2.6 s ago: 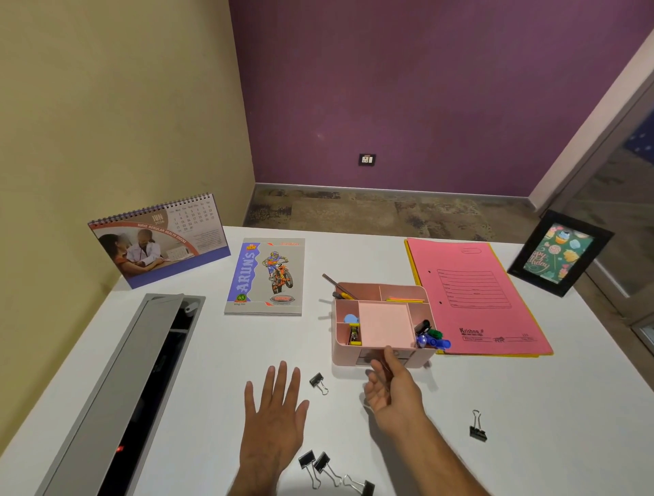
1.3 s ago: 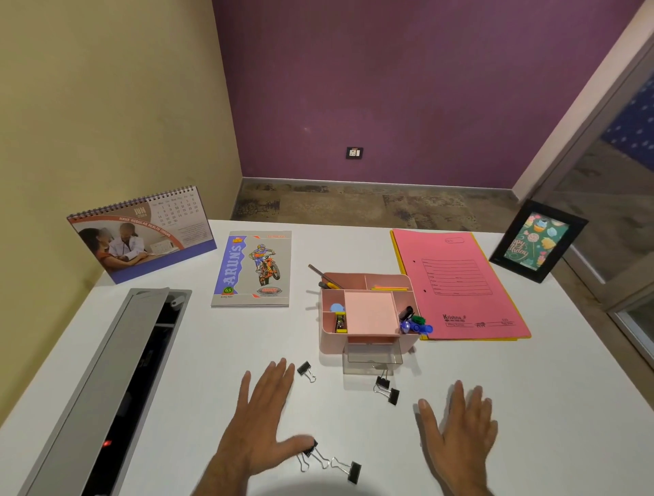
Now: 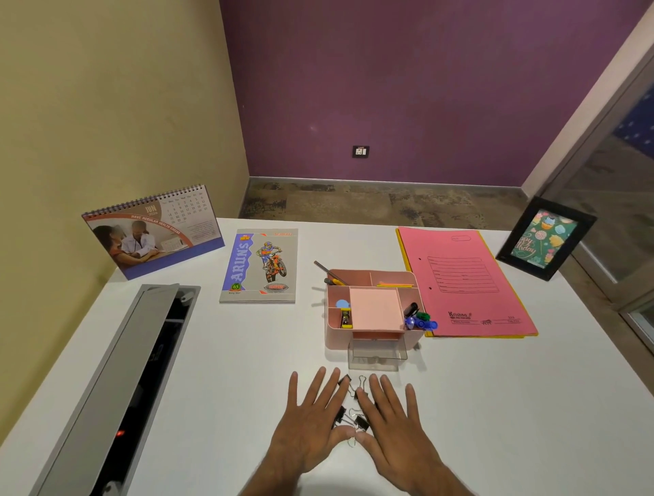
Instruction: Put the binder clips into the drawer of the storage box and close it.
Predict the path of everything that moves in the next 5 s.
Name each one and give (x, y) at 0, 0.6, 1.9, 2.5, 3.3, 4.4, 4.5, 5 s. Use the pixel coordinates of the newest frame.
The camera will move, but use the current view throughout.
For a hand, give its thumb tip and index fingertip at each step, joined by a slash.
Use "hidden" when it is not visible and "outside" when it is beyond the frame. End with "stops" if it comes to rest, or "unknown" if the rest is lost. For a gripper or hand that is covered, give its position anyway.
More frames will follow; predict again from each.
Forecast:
black binder clip: (345, 381) (346, 384) (383, 353) (388, 352) hidden hidden hidden hidden
black binder clip: (361, 421) (364, 441) stops
black binder clip: (360, 392) (362, 394) (365, 392) (372, 385) (379, 343) hidden hidden hidden
black binder clip: (388, 405) (388, 405) (388, 405) (388, 405) (373, 424) (388, 356) (395, 351) (387, 352)
left hand: (356, 433)/(343, 394) (337, 383)/(345, 373) (361, 391)/(357, 387) (371, 392)/(379, 384) (368, 429)/(367, 410) (403, 378)/(381, 360) (400, 385)/(382, 373) (350, 450)/(376, 426)
right hand: (356, 436)/(363, 397) (391, 402)/(386, 387) (390, 356)/(380, 354) (389, 379)/(385, 363) (384, 340)/(378, 332) (386, 360)/(386, 351) (390, 351)/(391, 340) (391, 349)/(377, 339)

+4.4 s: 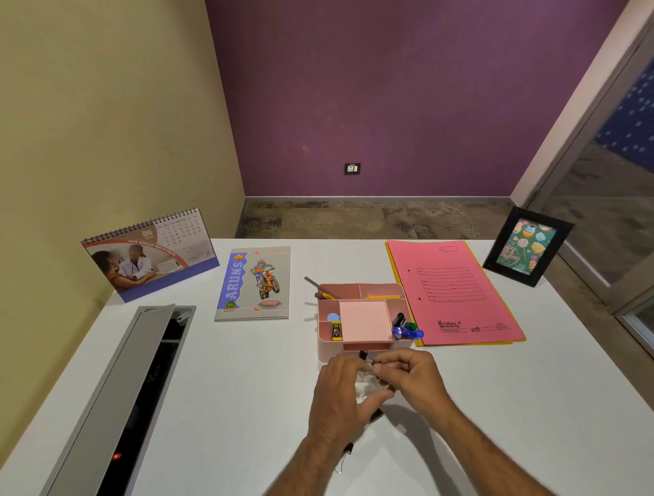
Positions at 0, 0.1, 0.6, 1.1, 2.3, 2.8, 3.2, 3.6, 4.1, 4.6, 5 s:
black binder clip: (376, 414) (376, 414) (374, 409) (360, 420) (373, 360) hidden hidden hidden hidden hidden hidden
black binder clip: (315, 440) (315, 440) (315, 440) (315, 440) (315, 440) (315, 440) (315, 440) (311, 438) (317, 423) (344, 388) (360, 365)
black binder clip: hidden hidden hidden hidden (326, 430) (335, 404) (348, 376) (374, 353) stops
left hand: (390, 386)/(369, 369) (387, 393)/(371, 383) (345, 463)/(369, 437) (362, 420)/(361, 408) (327, 432)/(331, 417) (333, 411)/(331, 408) (354, 387)/(344, 376) (320, 473)/(318, 430) (327, 438)/(323, 420) (356, 401)/(344, 384) (358, 450)/(348, 412)
right hand: (374, 369)/(373, 361) (378, 360)/(378, 350) (380, 359)/(366, 349) (388, 374)/(379, 364) (377, 360)/(368, 359) (361, 387)/(356, 373) (362, 380)/(353, 374) (385, 367)/(373, 358) (376, 375)/(366, 360) (357, 388)/(351, 373) (374, 369)/(366, 364)

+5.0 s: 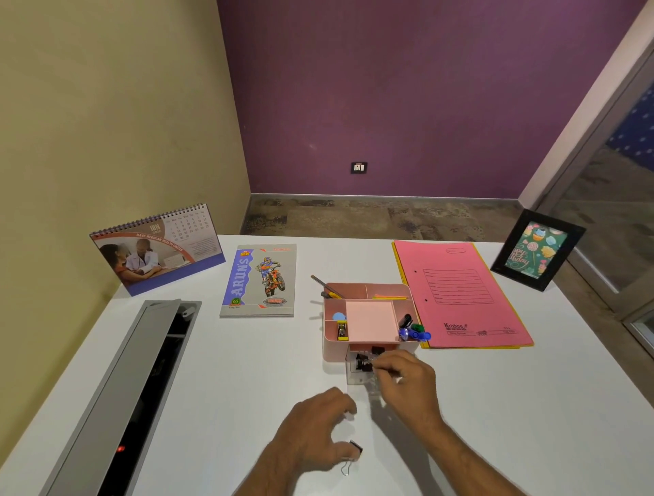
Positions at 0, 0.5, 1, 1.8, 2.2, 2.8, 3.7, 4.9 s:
pink desk organizer: (370, 322) (370, 322) (370, 322) (370, 322) (370, 322) (370, 322) (370, 322) (367, 304)
clear plastic drawer: (368, 368) (368, 368) (368, 368) (368, 368) (368, 368) (372, 363) (369, 341) (369, 341)
black binder clip: (355, 450) (353, 443) (361, 389) (372, 361) (367, 360) hidden hidden hidden
left hand: (363, 452)/(352, 413) (357, 448)/(355, 432) (370, 413)/(364, 387) (325, 421)/(301, 382) (325, 424)/(302, 384) (326, 422)/(302, 390) (328, 416)/(305, 387) (325, 307)/(323, 296)
right hand: (380, 370)/(372, 365) (373, 372)/(367, 364) (365, 394)/(360, 376) (376, 361)/(364, 347) (378, 370)/(364, 354) (379, 407)/(365, 384) (395, 371)/(390, 360) (431, 301)/(412, 296)

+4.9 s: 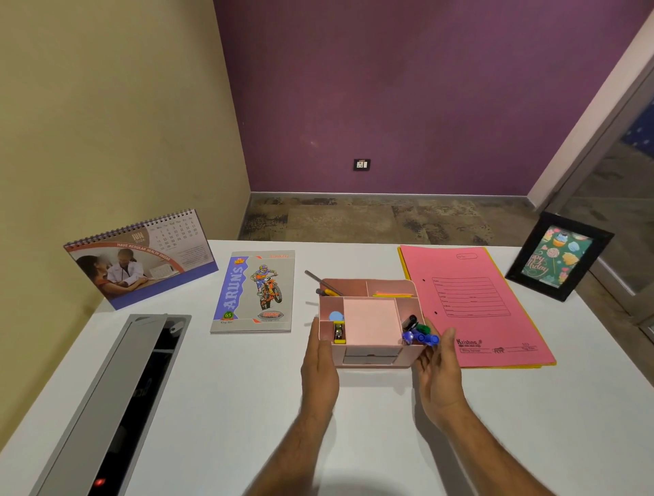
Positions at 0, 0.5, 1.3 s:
pink desk organizer: (371, 323) (358, 272) (354, 273)
left hand: (324, 327)/(322, 313) (317, 271)/(317, 262) (314, 277)/(306, 270)
right hand: (446, 324)/(422, 313) (420, 269)/(400, 267) (408, 267)/(400, 267)

